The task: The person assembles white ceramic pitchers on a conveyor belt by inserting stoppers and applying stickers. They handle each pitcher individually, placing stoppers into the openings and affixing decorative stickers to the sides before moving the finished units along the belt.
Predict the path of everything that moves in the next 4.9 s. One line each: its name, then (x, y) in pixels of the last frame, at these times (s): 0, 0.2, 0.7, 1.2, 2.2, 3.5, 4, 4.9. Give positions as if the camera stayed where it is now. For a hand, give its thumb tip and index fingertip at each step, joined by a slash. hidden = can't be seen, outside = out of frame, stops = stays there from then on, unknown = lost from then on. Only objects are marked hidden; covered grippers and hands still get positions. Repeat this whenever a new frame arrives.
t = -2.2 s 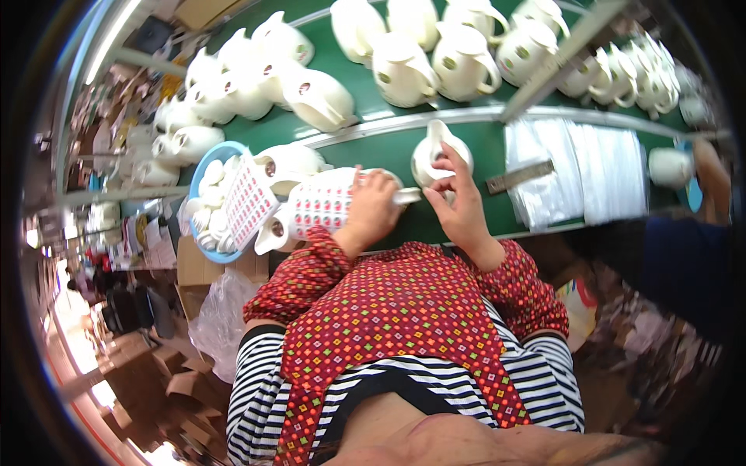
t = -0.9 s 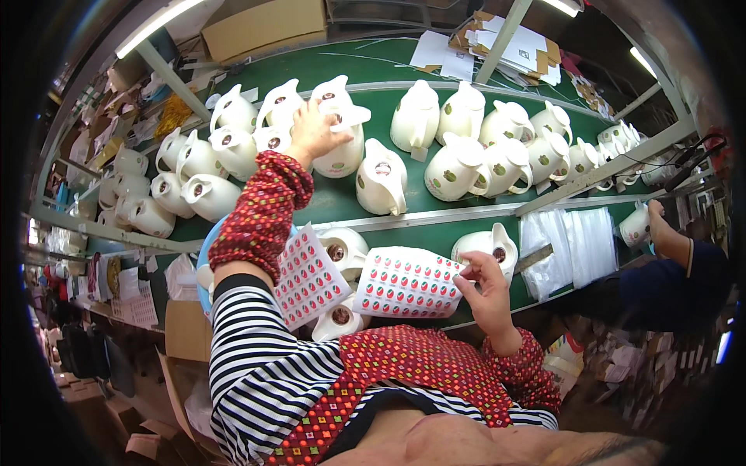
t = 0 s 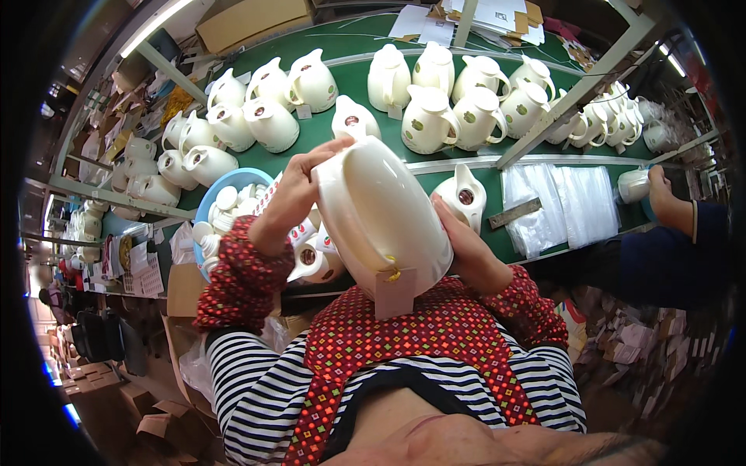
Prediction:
white pitcher with tag: (382, 218) (337, 210) (365, 237) (358, 242) (341, 226) (303, 140) stops
sheet of red and green stickers: (270, 196) (270, 196) (270, 196) (270, 196) (270, 196) (257, 226) (229, 213) (263, 221)
left hand: (350, 188)/(357, 168) (310, 148)/(317, 166) (359, 175)/(351, 190) (348, 176)/(347, 200) (311, 169)/(308, 189) (275, 233)/(253, 197) (242, 242)/(233, 222) (252, 236)/(236, 213)
right hand: (434, 201)/(430, 196) (450, 215)/(473, 170) (457, 250)/(476, 169) (387, 278)/(391, 272) (365, 289)/(377, 199) (283, 204)/(273, 174) (281, 185)/(273, 161) (339, 198)/(330, 148)

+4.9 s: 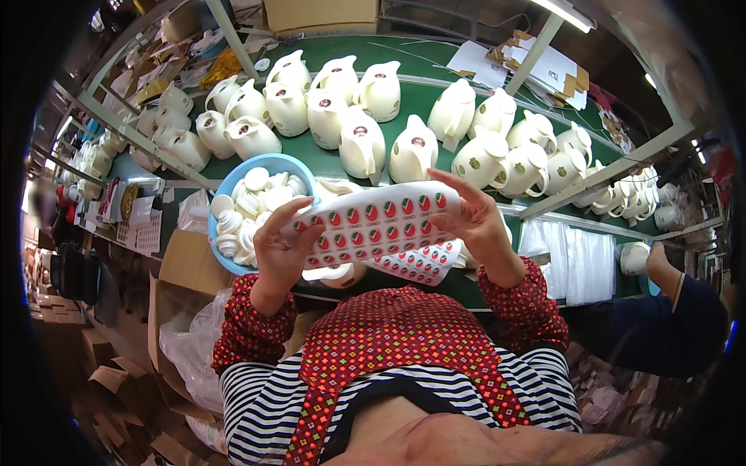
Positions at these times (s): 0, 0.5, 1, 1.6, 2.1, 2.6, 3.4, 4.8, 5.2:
sheet of red and green stickers: (373, 224) (369, 218) (363, 219) (386, 229) (370, 241) (334, 280) (336, 253) (340, 249) (269, 231)
left hand: (320, 229)/(310, 201) (333, 238)/(325, 207) (356, 235)/(341, 194) (370, 235)/(367, 225) (366, 230)/(362, 231) (374, 223)/(368, 230) (363, 224)/(356, 232) (349, 237)/(352, 230) (255, 223)/(251, 209)
right hand: (431, 219)/(430, 169) (425, 219)/(423, 200) (411, 219)/(417, 205) (409, 218)/(416, 209) (410, 220)/(418, 216) (421, 205)/(415, 201) (401, 221)/(386, 192) (391, 243)/(392, 190) (446, 225)/(477, 166)

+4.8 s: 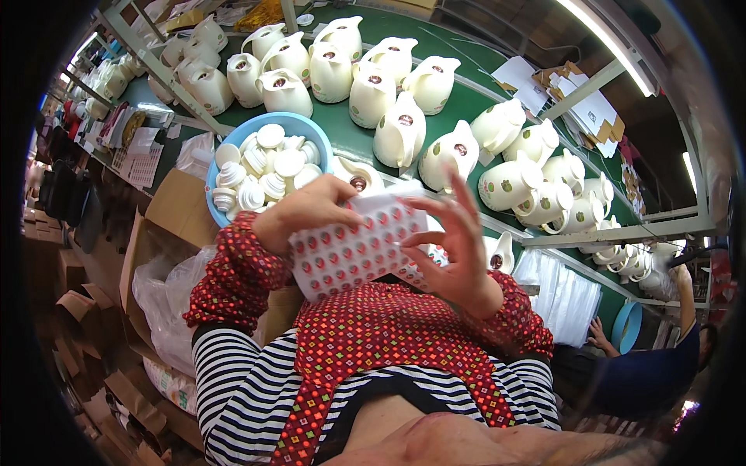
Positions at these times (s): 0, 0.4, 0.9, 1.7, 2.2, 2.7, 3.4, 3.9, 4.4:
white pitcher with tag: (431, 84) (431, 84) (431, 84) (453, 75) (431, 243) (413, 260) (408, 259) (410, 252) (472, 65)
sheet of red and green stickers: (356, 245) (274, 195) (246, 187) stops
left hand: (358, 224)/(362, 217) (256, 183)/(255, 166) (405, 68)/(428, 56) (443, 63)/(442, 53) (455, 185)/(459, 203) (440, 196)/(444, 213) (431, 194)/(434, 208) (433, 192)/(428, 207) (470, 62)/(465, 44)
right hand: (408, 246)/(433, 194) (466, 240)/(514, 188) (470, 247)/(517, 209) (502, 274)/(560, 246) (469, 293)/(542, 222) (429, 300)/(482, 236) (409, 287)/(460, 235) (415, 273)/(510, 213) (502, 255)/(543, 235)

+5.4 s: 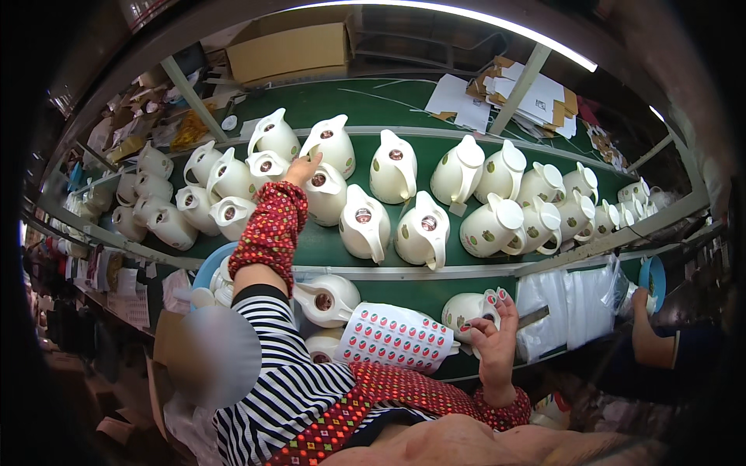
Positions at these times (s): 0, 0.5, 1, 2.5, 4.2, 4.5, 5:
white pitcher with tag: (324, 193) (308, 191) (351, 347) (371, 355) (321, 195) stops
white pitcher with tag: (331, 146) (331, 146) (331, 146) (331, 146) (327, 130) (317, 175) (344, 342)
left hand: (315, 154)/(303, 156) (288, 184)/(291, 171) (337, 277)/(338, 297) (386, 314)/(376, 309) (329, 131)/(324, 130) (300, 154)/(314, 144) (292, 290)/(313, 281)
right hand: (471, 333)/(504, 296) (459, 338)/(497, 287) (391, 389)/(406, 303) (374, 412)/(387, 321) (467, 315)/(485, 277) (433, 325)/(479, 257) (389, 396)/(403, 325)

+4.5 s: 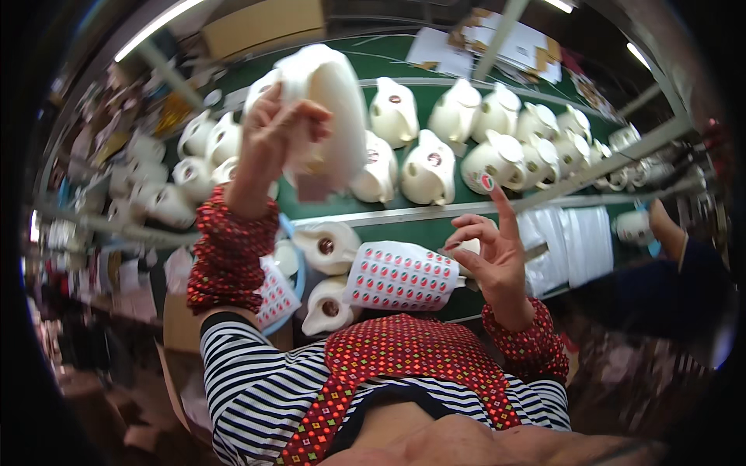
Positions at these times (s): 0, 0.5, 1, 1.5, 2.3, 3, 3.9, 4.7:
white pitcher with tag: (321, 116) (362, 289) (382, 305) (376, 309) (292, 240) (339, 95) (335, 109) (335, 109)
white pitcher with tag: (271, 143) (271, 143) (271, 143) (271, 143) (271, 143) (271, 143) (277, 150) (348, 284)
left hand: (299, 100)/(311, 90) (302, 243)/(323, 230) (363, 241)/(375, 230) (358, 240)/(369, 231) (312, 209)/(335, 192) (351, 104)/(359, 109) (260, 124)/(256, 126) (318, 245)/(307, 253)
right hand: (451, 254)/(485, 184) (419, 332)/(426, 252) (409, 339)/(383, 285) (399, 337)/(368, 297) (393, 333)/(420, 247) (426, 285)/(453, 235) (421, 276)/(429, 241) (363, 324)/(360, 314)

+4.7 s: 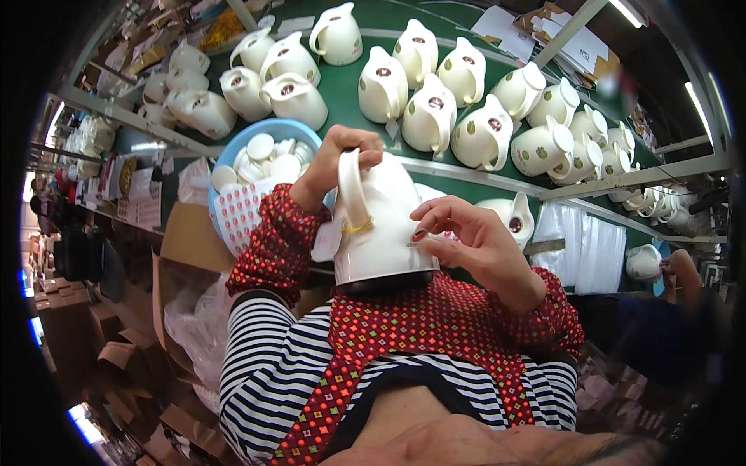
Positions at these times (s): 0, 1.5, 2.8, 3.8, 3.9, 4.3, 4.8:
white pitcher with tag: (382, 221) (324, 90) (332, 86) stops
sheet of red and green stickers: (242, 214) (242, 214) (277, 232) stops
white round stopper: hidden hidden hidden (246, 177) (245, 173) (264, 136) (345, 150)
left hand: (382, 160)/(363, 168) (344, 60)/(338, 46) (269, 224)/(255, 200) (249, 189)/(244, 168) (249, 183)/(245, 162) (271, 144)/(257, 124) (349, 162)/(343, 136)
right hand: (424, 248)/(420, 238) (454, 230)/(475, 194) (297, 187)/(266, 177) (504, 140)/(495, 106) (507, 143)/(491, 112) (499, 135)/(496, 101) (494, 133)/(498, 106)

